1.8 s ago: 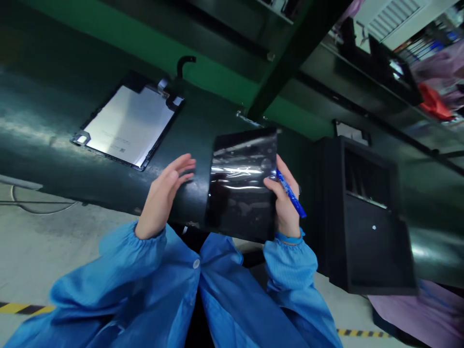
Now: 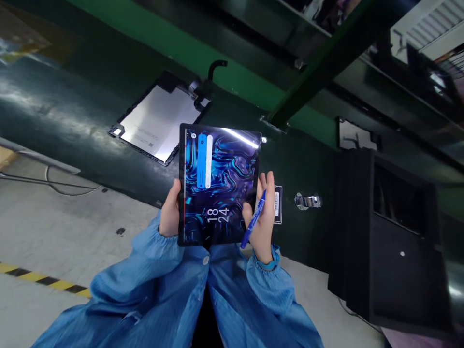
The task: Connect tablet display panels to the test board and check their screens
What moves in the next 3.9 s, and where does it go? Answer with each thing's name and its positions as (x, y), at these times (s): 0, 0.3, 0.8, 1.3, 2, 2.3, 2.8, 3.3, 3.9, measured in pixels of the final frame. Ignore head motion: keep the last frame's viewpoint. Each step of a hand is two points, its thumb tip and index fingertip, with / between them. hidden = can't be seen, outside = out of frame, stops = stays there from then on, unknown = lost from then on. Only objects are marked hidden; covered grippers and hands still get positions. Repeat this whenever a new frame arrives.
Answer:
tablet display panel: (220, 186) (219, 186) (228, 200) (233, 203) (239, 213) (234, 213) (235, 212) (239, 214) (223, 194)
blue marker pen: (254, 219) (256, 225) (291, 203) (318, 271) (316, 203) (302, 185) (288, 172) (292, 172) (310, 195)
left hand: (180, 174)/(208, 177) (179, 177)/(200, 179) (192, 191)/(210, 192) (188, 193)/(207, 194) (216, 196)/(228, 194) (207, 185)/(222, 191) (209, 181)/(221, 177) (212, 181)/(229, 179) (198, 176)/(213, 179)
right hand: (243, 200)/(272, 173) (235, 209)/(271, 176) (279, 173)/(278, 174) (290, 236)/(284, 238) (278, 180)/(301, 145) (279, 175)/(297, 129) (279, 156)/(274, 137) (283, 152)/(274, 140) (289, 171)/(303, 153)

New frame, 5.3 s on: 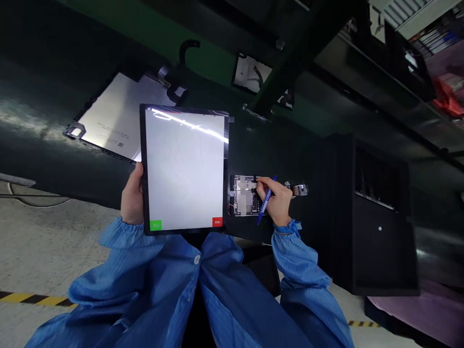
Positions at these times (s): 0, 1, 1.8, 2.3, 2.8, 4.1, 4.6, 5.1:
tablet display panel: (185, 170) (186, 175) outside outside stops
tablet display panel: (377, 180) (377, 180) (377, 180) (377, 180) (377, 180) hidden hidden (188, 162)
black foam tray: (378, 217) (378, 217) (378, 217) (378, 217) (410, 232) (439, 293) (294, 332) (274, 304)
blue marker pen: (266, 201) (238, 197) (250, 201) (254, 195) (358, 273) outside outside (397, 333)
left hand: (142, 163)/(157, 158) (144, 160)/(165, 155) outside unknown
right hand: (260, 183)/(255, 181) (234, 192)/(243, 185) (249, 184)/(246, 187) (249, 187)/(246, 188) (382, 255)/(377, 245) outside outside (409, 298)/(391, 276)

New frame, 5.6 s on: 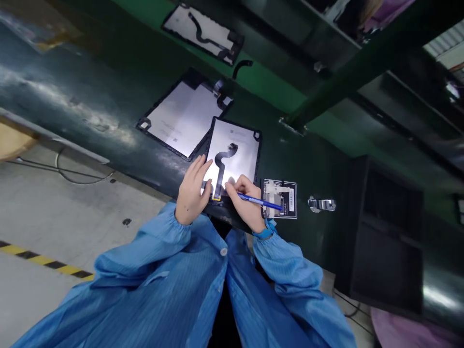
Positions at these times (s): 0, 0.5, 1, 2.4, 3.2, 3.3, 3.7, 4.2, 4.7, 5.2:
tablet display panel: (232, 162) (230, 159) (243, 168) stops
blue marker pen: (259, 201) (259, 200) (276, 184) (316, 217) (286, 211) (287, 211) (287, 210) (283, 208) (285, 209) (290, 206)
test circuit board: (279, 199) (279, 199) (279, 199) (288, 207) (284, 204) (285, 204) (288, 204) (291, 204) (292, 205) (306, 207)
left hand: (211, 179)/(214, 160) (208, 178)/(212, 160) (229, 168)/(234, 154) (281, 208)/(280, 199) (262, 200)/(263, 201) (262, 201)/(264, 201) (261, 200)/(262, 201) (260, 200)/(262, 200) (259, 200)/(261, 200) (245, 200)/(247, 170)
right hand: (227, 185)/(238, 195) (230, 184)/(240, 196) (259, 160)/(258, 157) (293, 197)/(286, 199) (273, 196)/(272, 197) (274, 196)/(272, 197) (274, 196)/(272, 197) (268, 200)/(271, 196) (267, 198)/(273, 194) (270, 198)/(277, 182)

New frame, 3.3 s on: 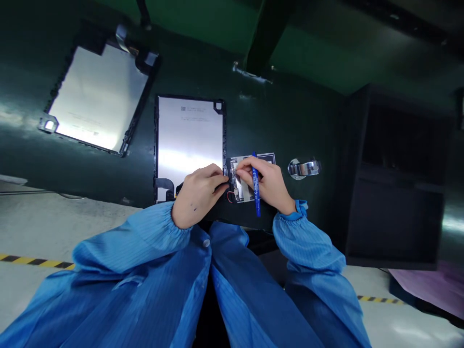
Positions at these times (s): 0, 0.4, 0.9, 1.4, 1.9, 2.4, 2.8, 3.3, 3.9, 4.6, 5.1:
tablet display panel: (190, 150) (190, 150) (190, 150) (190, 150) (190, 150) (200, 140) (242, 153) (146, 151) (153, 161) (189, 166) (193, 165)
blue marker pen: (256, 186) (257, 185) (253, 183) (255, 183) (256, 180) (258, 182) (313, 171) (281, 186) (269, 184) (246, 209) (247, 211)
test circuit board: (252, 178) (252, 178) (252, 178) (245, 180) (244, 184) stops
left hand: (225, 180)/(229, 180) (224, 180)/(227, 180) (225, 179)/(228, 179) (225, 179)/(228, 179) (187, 187)/(179, 148) (143, 144)/(179, 141) (170, 139)/(192, 133) (80, 144)/(104, 136) (89, 158)/(99, 156) (130, 161)/(153, 153) (130, 163)/(160, 158)
right hand: (237, 171)/(238, 172) (237, 171)/(238, 172) (233, 177)/(237, 172) (232, 175)/(240, 169) (231, 175)/(238, 153) (233, 182)/(238, 133) (270, 145)/(271, 120) (274, 165)/(267, 167) (264, 168)/(257, 175) (218, 189)/(251, 141) (226, 182)/(259, 138)

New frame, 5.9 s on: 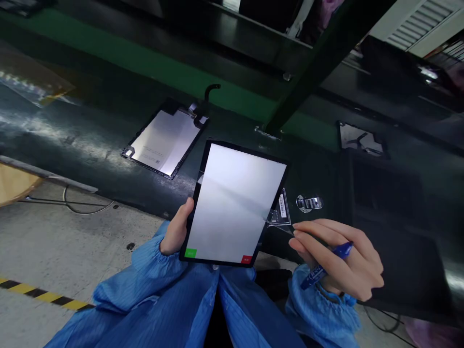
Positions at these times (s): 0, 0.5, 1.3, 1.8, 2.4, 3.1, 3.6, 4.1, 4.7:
tablet display panel: (234, 204) (234, 209) (232, 217) (234, 217) (234, 211) (222, 199) (197, 192) (195, 192) (193, 192)
blue marker pen: (326, 266) (325, 246) (297, 176) (292, 174) (313, 173) (270, 229) (283, 213) (280, 211) (255, 210)
left hand: (195, 195)/(209, 204) (214, 195)/(225, 213) (210, 186)/(221, 188) (213, 184)/(223, 180) (211, 190)/(226, 191) (195, 185)/(209, 184) (165, 182)/(178, 181) unknown
right hand: (289, 233)/(288, 238) (272, 219)/(272, 224) (283, 156)/(279, 136) (280, 155)/(270, 144) (305, 153)/(282, 154) (255, 206)/(250, 201) (276, 196)/(271, 194) (273, 196)/(268, 194) (253, 207)/(259, 199)

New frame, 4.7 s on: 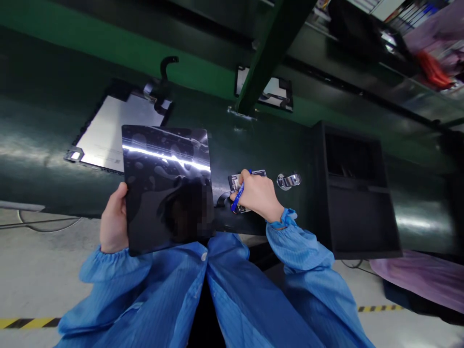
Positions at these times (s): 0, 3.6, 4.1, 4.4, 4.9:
tablet display panel: (168, 189) hidden hidden hidden outside
tablet display panel: (354, 159) hidden hidden hidden (193, 172)
black foam tray: (357, 190) hidden hidden (294, 311) hidden
blue marker pen: (239, 195) hidden hidden (302, 336) (285, 244)

